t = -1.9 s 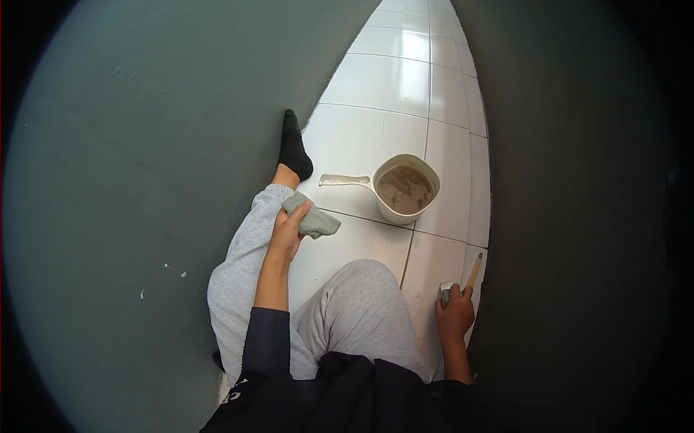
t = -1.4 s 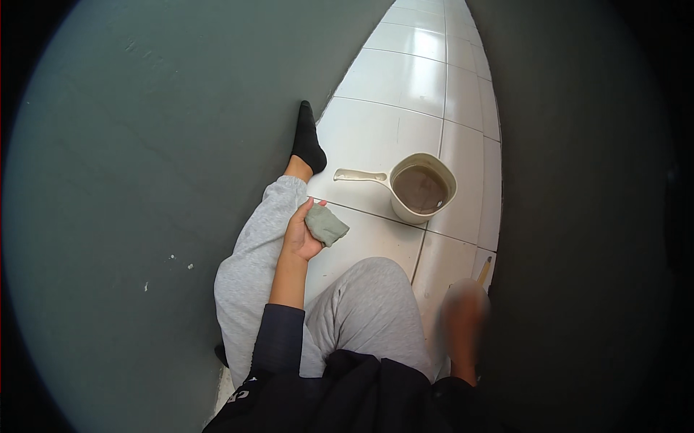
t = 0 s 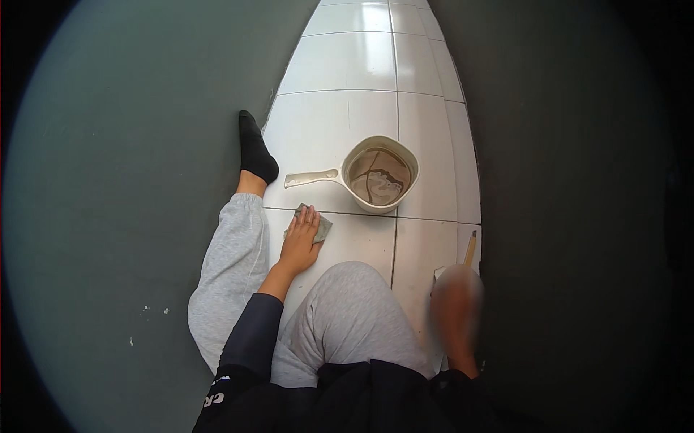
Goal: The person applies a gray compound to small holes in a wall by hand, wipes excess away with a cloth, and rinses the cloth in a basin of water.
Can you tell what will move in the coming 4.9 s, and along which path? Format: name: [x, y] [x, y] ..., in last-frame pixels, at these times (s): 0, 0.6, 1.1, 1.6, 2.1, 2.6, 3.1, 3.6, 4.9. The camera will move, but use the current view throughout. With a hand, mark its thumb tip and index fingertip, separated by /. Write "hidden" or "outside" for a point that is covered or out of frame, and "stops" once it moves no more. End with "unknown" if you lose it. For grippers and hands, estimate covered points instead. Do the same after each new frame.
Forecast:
folded gray-green cloth: [314, 225] [387, 230] [448, 234] [426, 191] [430, 219] [425, 194] [442, 268] [461, 307] [465, 252]
white scraper with cloth-wrapped grip: [440, 275] [438, 279] [439, 284] [438, 280] [468, 253] [479, 186] [491, 212] [503, 244] [529, 248]
yellow utility knife: [470, 251] [470, 251] [470, 251] [470, 251] [478, 238] [494, 220] stops
right hand: [436, 291]/[448, 281] [431, 297]/[444, 283] [429, 297]/[442, 283] [434, 288]/[448, 280] [476, 252]/[474, 251] [482, 189]/[485, 183] [495, 216]/[501, 204] [508, 249]/[513, 234] [543, 259]/[549, 236]

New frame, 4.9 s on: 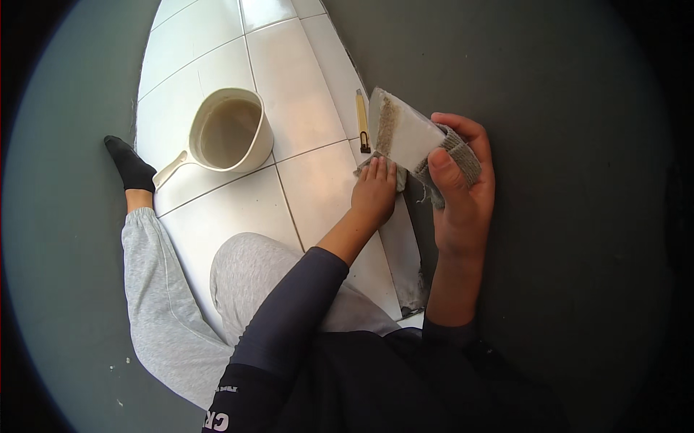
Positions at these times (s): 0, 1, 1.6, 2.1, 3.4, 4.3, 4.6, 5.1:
folded gray-green cloth: [380, 171] [427, 248] [392, 201] [375, 153] [421, 290] [371, 200] [371, 202] [380, 209]
white scraper with cloth-wrapped grip: [421, 143] [441, 136] [433, 144] [417, 150] [406, 195] [408, 291] [399, 246] [402, 247]
left hand: [398, 182]/[397, 161] [427, 251]/[429, 248] [404, 218]/[400, 199] [392, 171]/[391, 150] [416, 299]/[423, 281] [353, 191]/[366, 191] [360, 195]/[371, 194] [370, 202]/[378, 198]
right hand: [444, 150]/[450, 120] [465, 140]/[460, 114] [453, 142]/[452, 121] [431, 153]/[434, 131] [410, 202]/[420, 177] [402, 308]/[407, 290] [392, 259]/[403, 248] [400, 282]/[413, 276]

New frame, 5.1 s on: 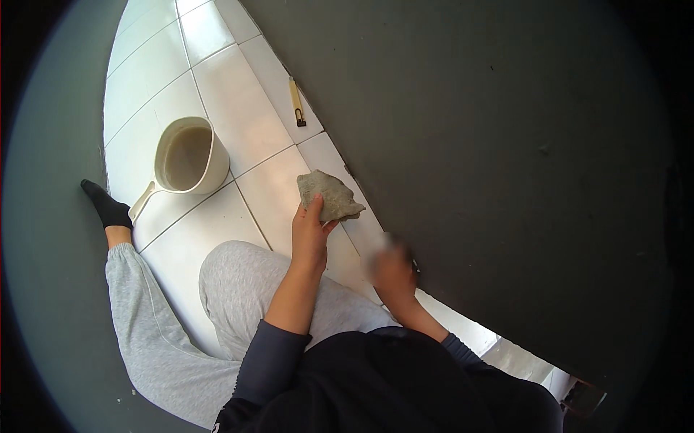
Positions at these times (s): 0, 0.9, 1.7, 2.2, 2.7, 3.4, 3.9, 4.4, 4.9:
folded gray-green cloth: [329, 197] [320, 197] [310, 200] [316, 201] [319, 201] [321, 180] [353, 207] [391, 271] [345, 266]
white scraper with cloth-wrapped grip: [363, 231] [368, 230] [391, 270] [376, 241] [371, 235] [368, 230] [391, 289] [443, 250] [536, 288]
left hand: [316, 192]/[325, 188] [304, 194]/[309, 185] [293, 196]/[300, 189] [301, 196]/[306, 190] [304, 196]/[310, 188] [323, 192]/[324, 183] [362, 226]/[363, 203] [406, 294]/[409, 276] [339, 268]/[353, 243]
right hand: [371, 266]/[383, 257] [360, 239]/[372, 230] [380, 284]/[393, 275] [366, 252]/[379, 246] [362, 241]/[375, 238] [362, 238]/[375, 231] [385, 306]/[402, 278] [425, 277]/[469, 230] [568, 381]/[579, 188]

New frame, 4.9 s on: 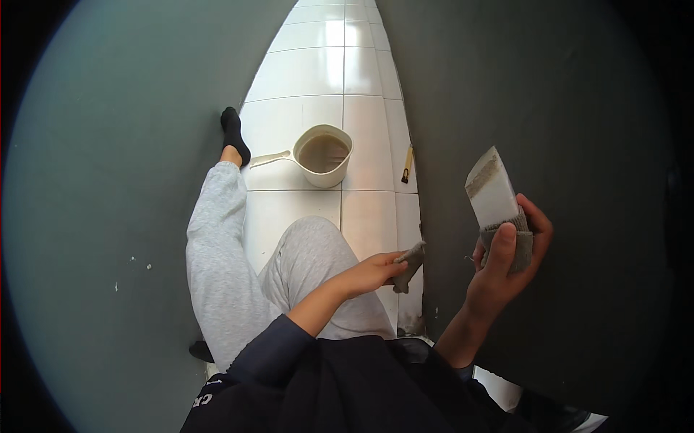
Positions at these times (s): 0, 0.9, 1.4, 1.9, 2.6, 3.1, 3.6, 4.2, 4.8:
folded gray-green cloth: [408, 266] [106, 213] [96, 219] [108, 399] outside outside [190, 399] [205, 267] [270, 209]
white scraper with cloth-wrapped grip: [499, 209] [329, 137] [304, 153] [279, 122] [131, 418] outside outside [148, 313] [199, 237]
left hand: [407, 262]/[417, 258] [72, 226]/[93, 205] [62, 231]/[84, 209] unknown
right hand: [507, 222]/[517, 201] [340, 121]/[333, 127] [313, 137]/[307, 141] [300, 71]/[263, 120] [93, 391]/[106, 378] outside/[99, 379] outside [255, 185]/[218, 141] [311, 120]/[306, 136]

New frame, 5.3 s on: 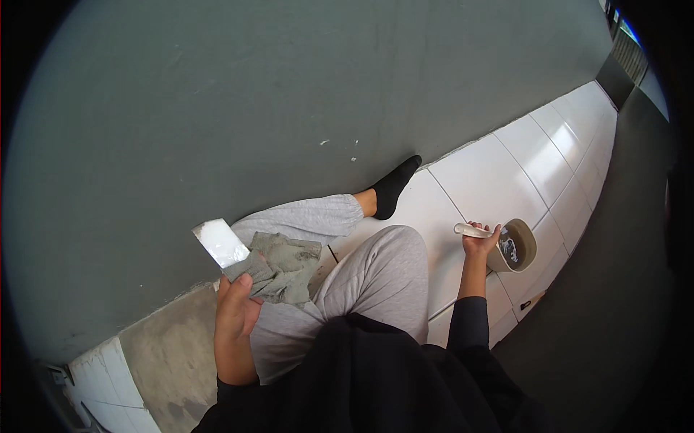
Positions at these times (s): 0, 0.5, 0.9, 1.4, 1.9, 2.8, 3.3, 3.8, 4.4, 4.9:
folded gray-green cloth: [286, 267] [239, 278] [225, 311] [336, 279] [320, 210] [307, 227] [315, 248] [398, 248] [390, 299] [348, 309]
white scraper with cloth-wrapped grip: [230, 252] [182, 269] [162, 298] [264, 238] [268, 178] [253, 198] [271, 226] [364, 227] [372, 270] [317, 278]
cream plastic water dipper: [513, 246] [511, 254] [506, 259] [479, 264] [463, 261] [489, 282] stops
left hand: [239, 273]/[254, 253] [188, 290]/[205, 265] [161, 319]/[182, 288] [260, 274]/[294, 242] [265, 195]/[290, 186] [252, 217]/[277, 208] [281, 251]/[290, 237] [374, 253]/[377, 236] [381, 295]/[388, 282] [326, 294]/[341, 274]
right hand: [501, 225]/[486, 226] [496, 255]/[489, 265] [489, 273]/[486, 282] [465, 293]/[465, 306] [459, 293]/[464, 304] [485, 318]/[491, 321] [420, 285]/[427, 304] [396, 316]/[411, 338] [403, 318]/[410, 338] [326, 324]/[333, 305]

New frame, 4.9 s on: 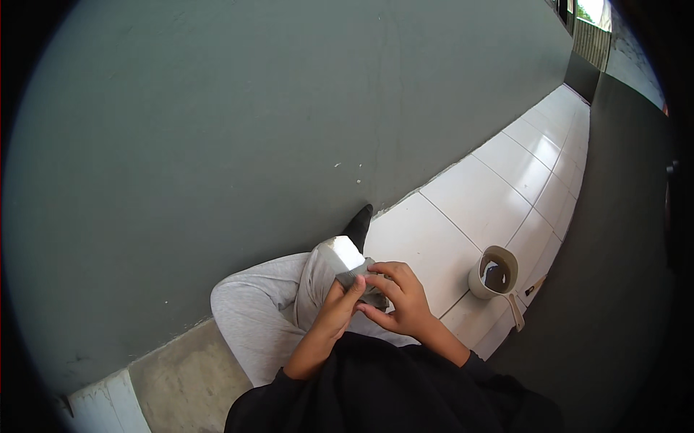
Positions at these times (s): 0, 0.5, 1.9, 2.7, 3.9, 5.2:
folded gray-green cloth: [377, 292] [373, 285] [411, 298] [405, 291] [392, 258] [384, 252]
white scraper with cloth-wrapped grip: [349, 263] [387, 246] [418, 270] [506, 271] [518, 272] [430, 231]
left hand: [359, 275]/[365, 265] [362, 278]/[373, 272] [404, 274]/[415, 294] [401, 277]/[410, 286] [397, 264]/[399, 256] [378, 263]/[383, 259]
right hand: [362, 305]/[368, 278] [393, 276]/[405, 253] [406, 292]/[430, 268] [519, 274]/[517, 267] [520, 269]/[528, 267] [428, 242]/[431, 230]

